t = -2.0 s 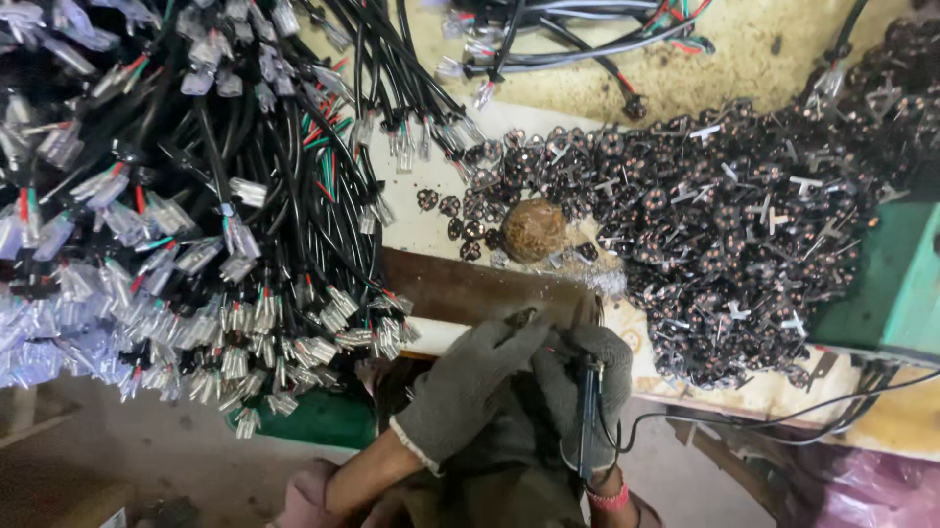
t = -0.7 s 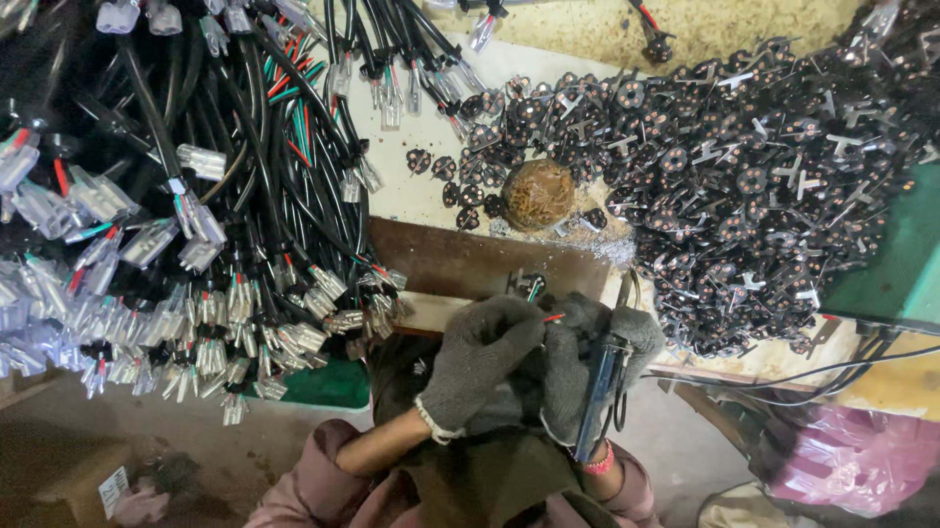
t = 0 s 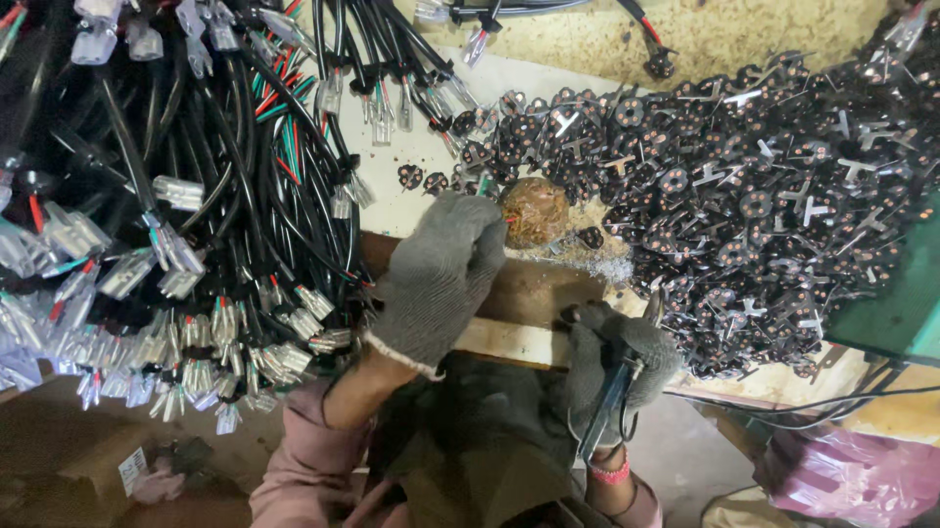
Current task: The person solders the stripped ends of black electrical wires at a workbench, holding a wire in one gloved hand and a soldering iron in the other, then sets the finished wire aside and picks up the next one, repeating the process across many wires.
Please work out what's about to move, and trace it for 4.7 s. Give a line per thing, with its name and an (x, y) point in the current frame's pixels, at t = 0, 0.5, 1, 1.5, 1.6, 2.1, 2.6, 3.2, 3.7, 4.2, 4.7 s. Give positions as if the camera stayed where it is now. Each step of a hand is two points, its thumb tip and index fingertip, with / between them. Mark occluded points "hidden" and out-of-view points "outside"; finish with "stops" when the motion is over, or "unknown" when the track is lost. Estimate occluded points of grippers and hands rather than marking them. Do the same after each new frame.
blue-handled soldering iron: (617, 384) (584, 393) (580, 380) (577, 376) (578, 374) (604, 387) (579, 409) (577, 402) (580, 400) (584, 415) (575, 407)
black cable with red and green leads: (492, 214) (497, 309) (529, 310) (529, 312) (530, 313) (525, 310) (525, 318) (526, 309) (528, 309) (528, 322) (529, 311)
left hand: (489, 227)/(487, 219) (499, 316)/(498, 308) (515, 322)/(522, 297) (522, 322)/(520, 301) (521, 321)/(519, 302) (517, 320)/(517, 300) (519, 322)/(519, 309) (518, 324)/(519, 305) (518, 320)/(519, 303) (521, 347)/(522, 315) (518, 328)/(520, 308)
right hand: (579, 329)/(600, 336) (545, 319)/(580, 322) (553, 311)/(582, 303) (533, 324)/(551, 303) (531, 325)/(554, 304) (574, 365)/(578, 327) (552, 396)/(566, 374) (543, 385)/(559, 365) (540, 382)/(560, 362) (537, 393)/(557, 372) (538, 394)/(560, 364)

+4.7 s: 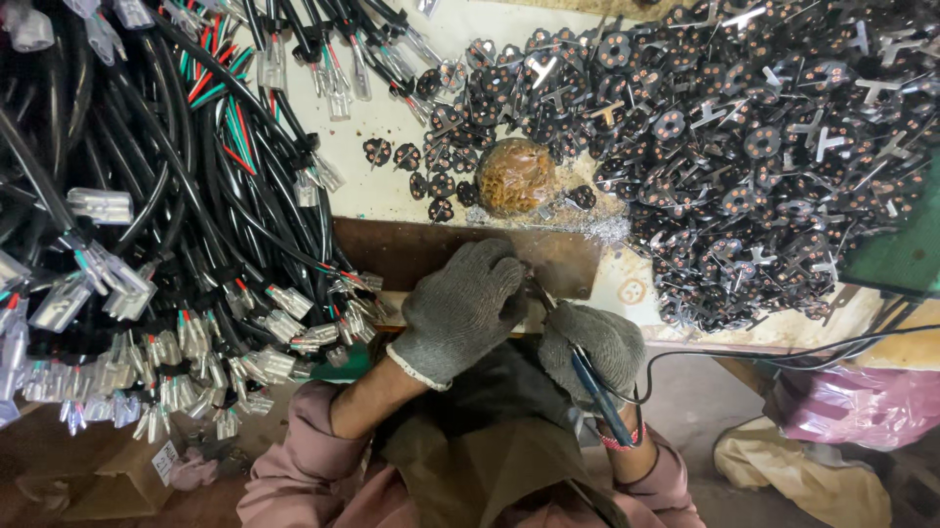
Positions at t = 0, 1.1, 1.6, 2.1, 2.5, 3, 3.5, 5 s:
blue-handled soldering iron: (582, 367) (582, 358) (619, 310) (618, 295) (602, 310) (662, 317) (626, 334) (623, 298)
black cable with red and green leads: (526, 276) (528, 269) (501, 242) (508, 232) (508, 240) (507, 243) (537, 262) hidden
small round black contact disc: hidden hidden hidden (575, 242) (569, 234) (562, 224) stops
left hand: (516, 294)/(516, 273) (518, 281)/(517, 266) (496, 254)/(486, 247) (504, 244)/(491, 240) (499, 247)/(492, 245) (497, 251)/(487, 252) (532, 279)/(528, 264) (395, 195)/(362, 134)
right hand: (544, 356)/(564, 325) (551, 352)/(559, 320) (595, 265)/(612, 245) (594, 233)/(607, 211) (590, 263)/(595, 229) (620, 287)/(630, 258) (606, 287)/(614, 273) (605, 242)/(631, 236)

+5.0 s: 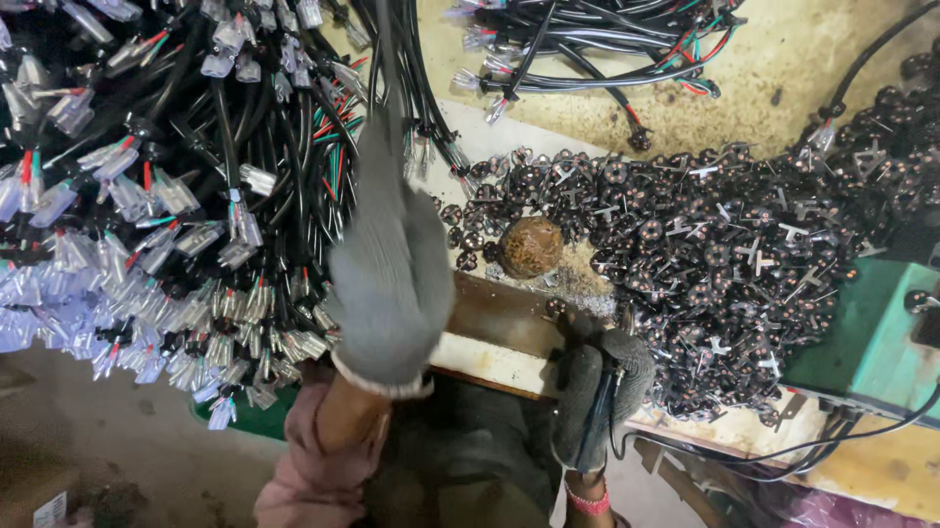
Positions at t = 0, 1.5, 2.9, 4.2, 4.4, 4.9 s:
blue-handled soldering iron: (604, 396) (559, 440) (564, 406) (561, 452) stops
black cable with red and green leads: (388, 132) (517, 368) (525, 298) (521, 339) stops
small round black contact disc: (555, 308) (555, 308) (547, 324) (528, 329) stops
left hand: (425, 265)/(414, 212) (498, 383)/(510, 365) (520, 293)/(505, 290) (519, 361)/(507, 354) (522, 376)/(516, 358) (520, 364)/(518, 348)
right hand: (593, 342)/(616, 341) (520, 394)/(536, 371) (538, 354)/(571, 351) (534, 423)/(549, 403) (537, 422)/(553, 398) (557, 426)/(565, 392)

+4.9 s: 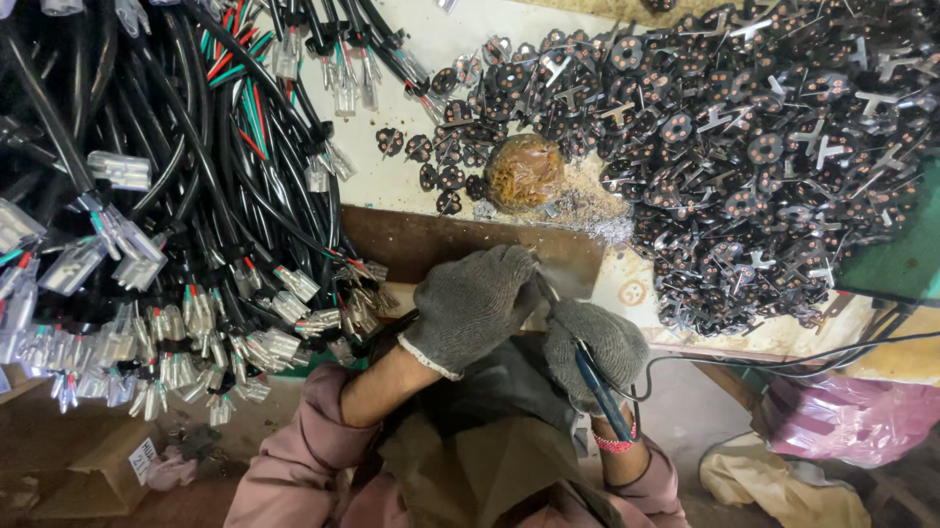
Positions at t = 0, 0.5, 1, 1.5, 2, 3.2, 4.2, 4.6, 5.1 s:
blue-handled soldering iron: (586, 367) (592, 376) (585, 375) (585, 372) (585, 375) (601, 327) (578, 367) (593, 362) (592, 367)
black cable with red and green leads: (530, 261) (529, 267) (531, 268) (530, 270) (530, 269) (518, 282) (514, 279) (529, 301) (523, 281)
small round black contact disc: (535, 257) (533, 265) (533, 266) (533, 267) (533, 267) (520, 280) (514, 268) (528, 284) (534, 265)
left hand: (529, 287)/(524, 270) (528, 296)/(524, 281) (537, 314)/(524, 279) (532, 317)/(524, 282) (538, 307)/(524, 279) (514, 305)/(504, 291) (517, 284)/(498, 279) (482, 344)/(520, 305) (487, 330)/(532, 298)
right hand: (575, 339)/(581, 304) (554, 346)/(568, 319) (548, 346)/(563, 323) (551, 352)/(565, 326) (553, 349)/(566, 332) (553, 288)/(587, 270) (541, 330)/(561, 305) (533, 318)/(569, 303) (541, 317)/(571, 305)

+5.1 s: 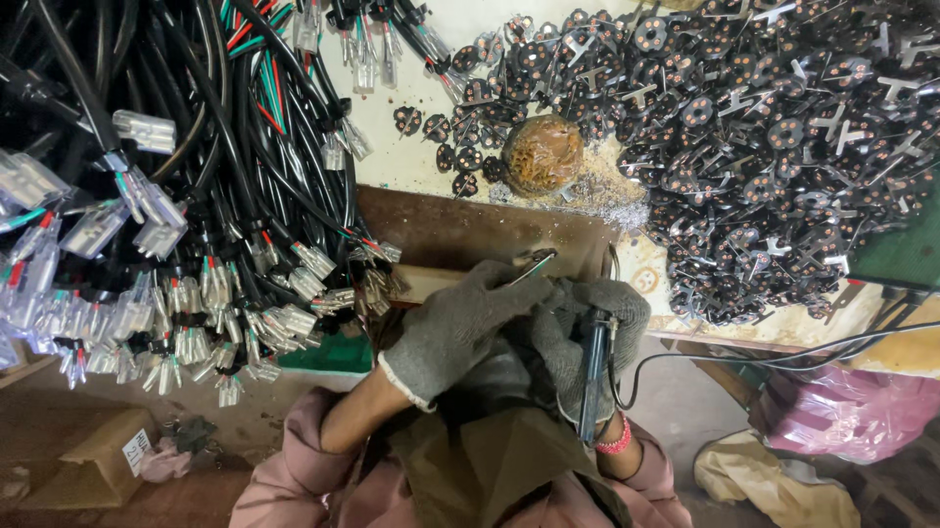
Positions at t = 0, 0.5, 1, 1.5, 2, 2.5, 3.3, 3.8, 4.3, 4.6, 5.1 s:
blue-handled soldering iron: (596, 359) (606, 332) (593, 343) (597, 363) (616, 335) (609, 341) (622, 345) (591, 361) (578, 341) (568, 340) (579, 335)
black cable with red and green leads: (529, 273) (527, 286) (524, 284) (528, 292) (539, 293) (541, 295) (489, 152) (508, 273) (528, 280) (533, 273) (533, 270)
small round black contact disc: (540, 257) (520, 256) (521, 260) (524, 265) (528, 263) (534, 266) (463, 118) (498, 238) (532, 252) (538, 267) (536, 264)
left hand: (492, 321)/(538, 289) (518, 300)/(517, 291) (518, 297)/(517, 286) (516, 299)/(511, 294) (529, 310)/(535, 298) (532, 305)/(533, 299) (489, 174)/(485, 169) (503, 284)/(497, 279) (508, 292)/(527, 266) (525, 281)/(524, 263) (518, 281)/(519, 260)
right hand: (546, 310)/(577, 297) (548, 313)/(589, 278) (542, 305)/(588, 280) (561, 298)/(572, 290) (551, 293)/(567, 274) (556, 302)/(583, 278) (588, 288)/(633, 296) (545, 292)/(566, 274) (547, 287)/(559, 268) (543, 295)/(570, 275) (538, 286)/(555, 263)

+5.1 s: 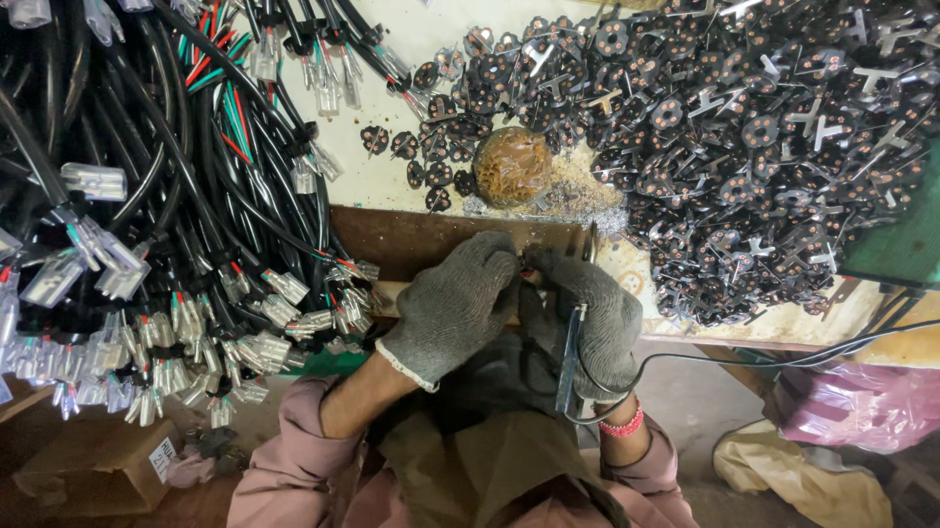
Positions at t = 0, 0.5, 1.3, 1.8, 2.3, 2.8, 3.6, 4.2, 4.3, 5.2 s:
blue-handled soldering iron: (573, 337) (608, 346) (605, 354) (564, 332) (582, 330) (588, 326) (591, 362) (584, 366) (585, 362) (596, 366)
black cable with red and green leads: (524, 273) (535, 297) (531, 291) (528, 286) (523, 265) stops
left hand: (511, 285)/(510, 263) (524, 308)/(521, 291) (521, 293)/(516, 286) (522, 295)/(515, 277) (511, 278)/(507, 263) (510, 283)/(502, 270) (516, 283)/(508, 269) (525, 288)/(518, 269) stops
right hand: (531, 289)/(545, 265) (548, 308)/(569, 282) (562, 297)/(598, 291) (533, 291)/(553, 261) (531, 290)/(541, 255) (532, 292)/(557, 258) (556, 334)/(568, 318) (548, 337)/(562, 320) (554, 333)/(565, 318) (564, 344)/(575, 319)

